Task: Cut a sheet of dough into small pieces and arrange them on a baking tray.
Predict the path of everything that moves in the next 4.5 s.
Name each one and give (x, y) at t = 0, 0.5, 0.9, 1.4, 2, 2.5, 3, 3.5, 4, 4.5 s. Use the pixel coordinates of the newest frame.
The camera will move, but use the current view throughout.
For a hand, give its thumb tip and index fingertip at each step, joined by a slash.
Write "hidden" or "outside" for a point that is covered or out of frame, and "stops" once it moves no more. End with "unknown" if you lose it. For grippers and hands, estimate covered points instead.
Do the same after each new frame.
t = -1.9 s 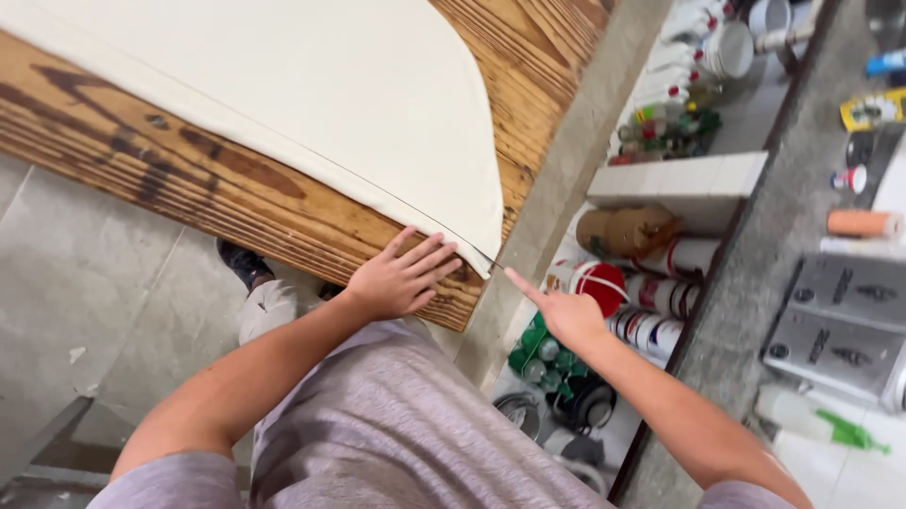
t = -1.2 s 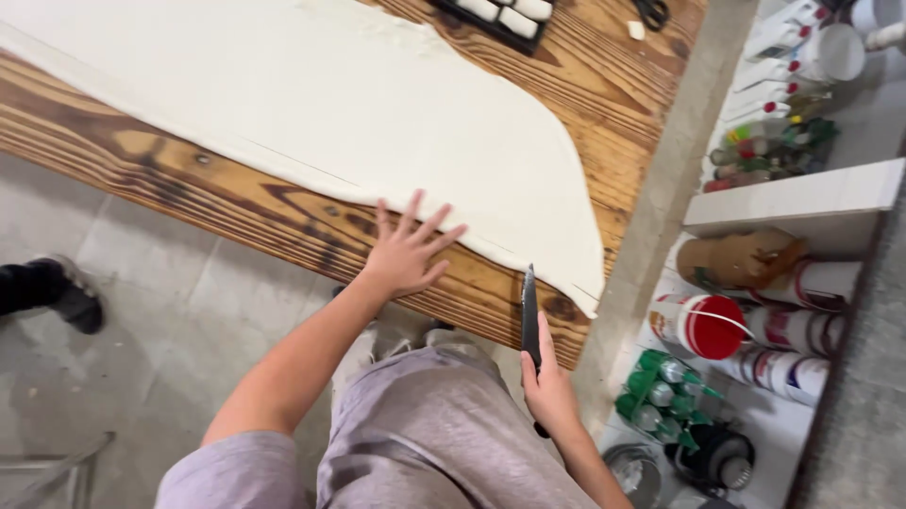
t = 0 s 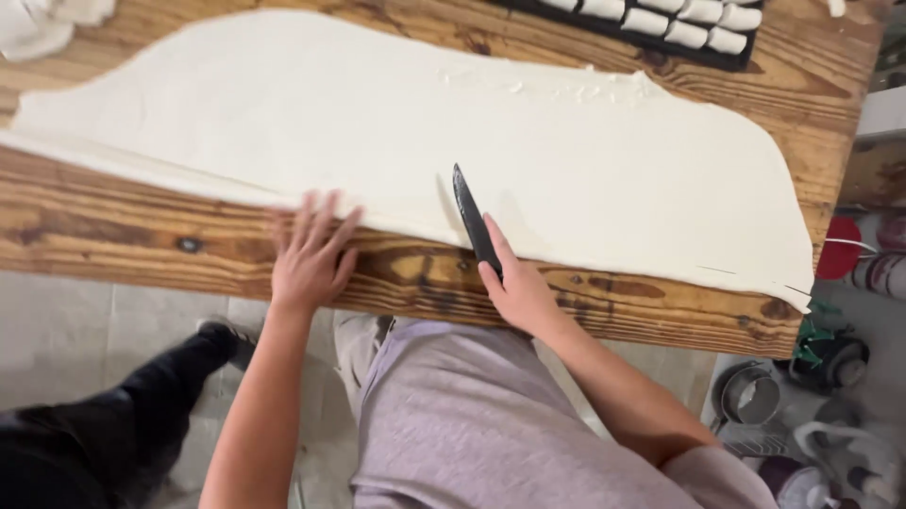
dark-bladed kitchen knife: (477, 233) (304, 268) (203, 254) (11, 191) (2, 177) (44, 178) (118, 203) (214, 202) (266, 233) (353, 244)
large dough sheet: (425, 148) (423, 141) (408, 148) (487, 137) stops
small dough scrap: hidden hidden hidden (7, 142) outside outside outside outside outside outside
left hand: (366, 251)/(373, 213) (210, 209)/(217, 164) (125, 185)/(96, 134) (13, 147)/outside outside outside outside outside outside outside
right hand: (484, 269)/(488, 219) (306, 310)/(322, 251) (222, 302)/(222, 241) (41, 265)/(34, 195) (35, 254)/(19, 176) (66, 267)/(63, 186) (149, 292)/(140, 209) (221, 293)/(223, 215) (276, 312)/(281, 233) (341, 325)/(360, 254)

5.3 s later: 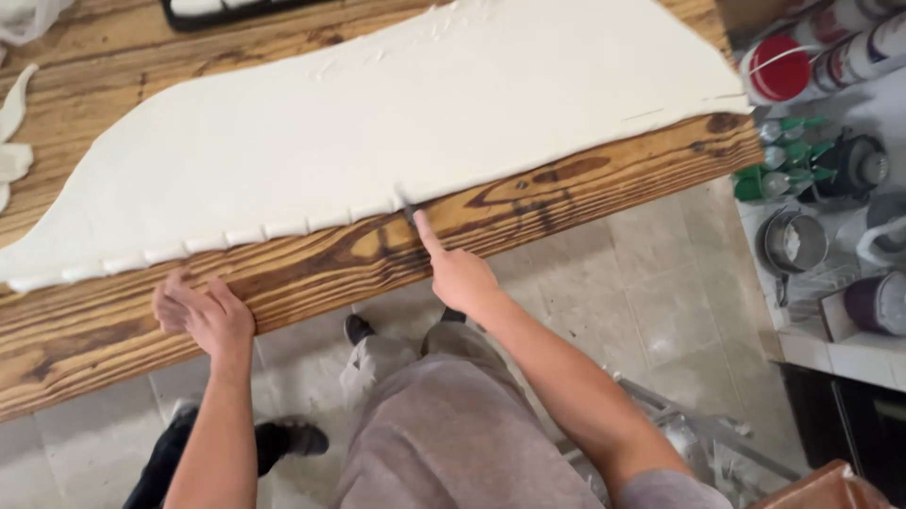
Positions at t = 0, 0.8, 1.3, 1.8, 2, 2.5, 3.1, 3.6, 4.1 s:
dark-bladed kitchen knife: (411, 215) (542, 166) (621, 125) (716, 114) (703, 93) (744, 79) (774, 81) (790, 78) (810, 71)
left hand: (210, 280)/(174, 283) (270, 266)/(257, 268) (486, 226)/(483, 198) (623, 174)/(625, 132) (622, 168)/(621, 128) (666, 152)/(668, 111) (701, 140)/(706, 98) (729, 125)/(736, 84) (748, 117)/(761, 80)
right hand: (442, 275)/(422, 216) (552, 230)/(536, 172) (608, 194)/(598, 144) (688, 172)/(674, 126) (681, 169)/(665, 119) (717, 156)/(704, 106) (748, 141)/(738, 98) (763, 134)/(763, 93) (784, 130)/(789, 87)

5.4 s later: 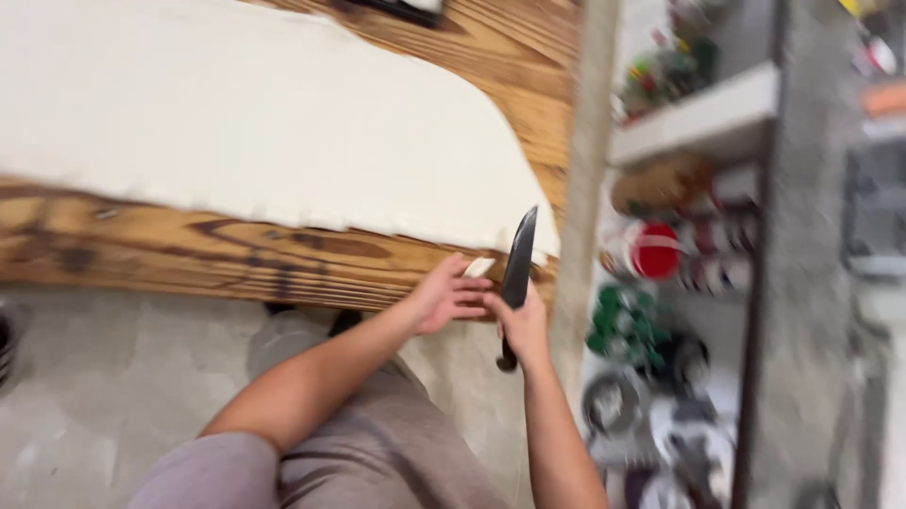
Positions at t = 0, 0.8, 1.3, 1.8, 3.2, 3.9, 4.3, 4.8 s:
dark-bladed kitchen knife: (517, 276) (432, 279) (422, 265) stops
small dough offcut: (478, 267) outside outside outside hidden hidden hidden hidden
left hand: (461, 258)/(478, 267) outside outside outside outside outside outside outside
right hand: (492, 291)/(517, 262) (448, 292)/(443, 274) (264, 299)/(284, 286) (88, 154)/(96, 138) outside outside outside outside

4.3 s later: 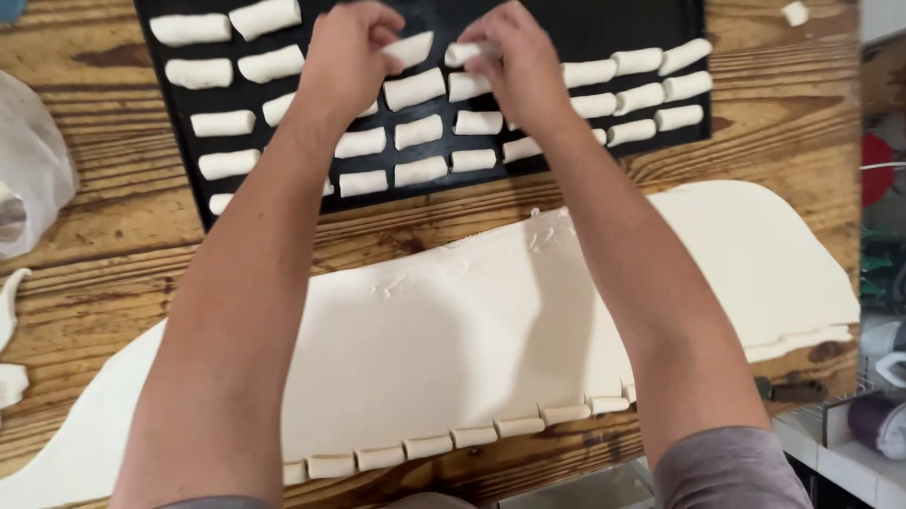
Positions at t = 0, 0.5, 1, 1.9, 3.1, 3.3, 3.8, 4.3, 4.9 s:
small dough roll: (144, 499) (144, 499) (144, 499) hidden hidden (195, 472) (528, 33) (540, 45) (533, 44)
small dough roll: (194, 495) (194, 495) (194, 495) (178, 507) outside (367, 504) (589, 50) (562, 43) (585, 33)
left hand: (384, 68)/(401, 34) (387, 76)/(401, 70) outside outside unknown
right hand: (469, 66)/(462, 45) (459, 56)/(449, 43) outside/(359, 489) outside outside outside/(356, 507) (597, 61)/(600, 41) (592, 45)/(588, 13) (490, 497)/(481, 470)

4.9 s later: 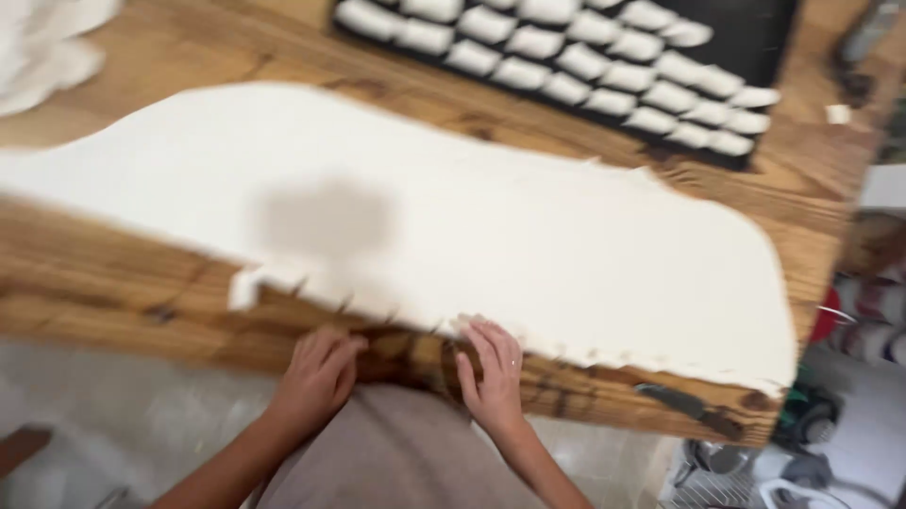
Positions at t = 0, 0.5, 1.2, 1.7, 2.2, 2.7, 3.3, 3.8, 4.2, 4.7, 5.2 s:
small dough roll: (647, 16) (647, 16) (647, 16) (647, 16) (647, 16) (647, 16) (647, 16) (604, 4) (628, 10) (657, 17) (654, 22)
small dough roll: (687, 33) (687, 33) (687, 33) (687, 33) (687, 33) (687, 33) (687, 33) (634, 9) (642, 12) (679, 22) (693, 43)
small dough roll: hidden (240, 294) hidden hidden (332, 257) (742, 54) (732, 55) stops
small dough roll: hidden (286, 261) (273, 310) (263, 349) (386, 345) (747, 85) (752, 64) (752, 73) stops
left hand: (353, 361)/(362, 347) (244, 307)/(235, 293) (146, 373)/(145, 339) (187, 309)/(164, 265) (378, 228)/(365, 229) (729, 58)/(743, 47) (704, 56)/(718, 38) (590, 1)/outside (627, 13)/(633, 2) (639, 18)/(642, 21) (554, 291)/(558, 269)
right hand: (459, 356)/(463, 327) (268, 298)/(265, 275) (264, 393)/(257, 366) (225, 370)/(231, 308) (420, 352)/(393, 337) (775, 90)/(784, 70) (768, 44)/(779, 19) (654, 1)/outside (657, 11)/outside (695, 20)/(698, 9) (623, 258)/(625, 238)

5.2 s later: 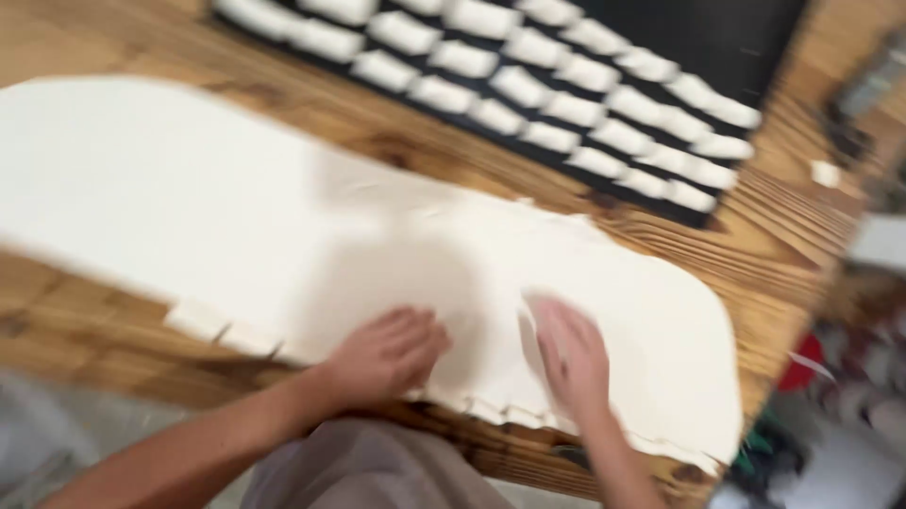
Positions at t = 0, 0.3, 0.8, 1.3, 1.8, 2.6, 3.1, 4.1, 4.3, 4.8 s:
small dough roll: (195, 320) (195, 320) hidden hidden hidden (179, 247) outside outside stops
small dough roll: (251, 339) (251, 339) (228, 327) (176, 410) (225, 373) (310, 308) outside outside stops
small dough roll: hidden (302, 357) (302, 357) (302, 357) (302, 357) (302, 357) (302, 357) (269, 327) (263, 321) (154, 335)
small dough roll: hidden (349, 374) (349, 374) (349, 374) (349, 374) (349, 374) (349, 374) (342, 370) (293, 379) (246, 413)
left hand: (434, 361)/(444, 335) (234, 417)/(244, 389) (185, 355)/(196, 336) (82, 397)/(82, 373) (32, 335)/outside (166, 269)/(189, 234) outside (271, 401)/(284, 380) (255, 394)/(264, 383) (153, 402)/(160, 377)
right hand: (531, 327)/(539, 302) (341, 444)/(345, 407) (205, 362)/(199, 344) (137, 441)/(138, 409) (111, 367)/(99, 321) (298, 325)/(303, 294) outside (345, 372)/(354, 354) (296, 385)/(300, 367) (243, 411)/(249, 386)

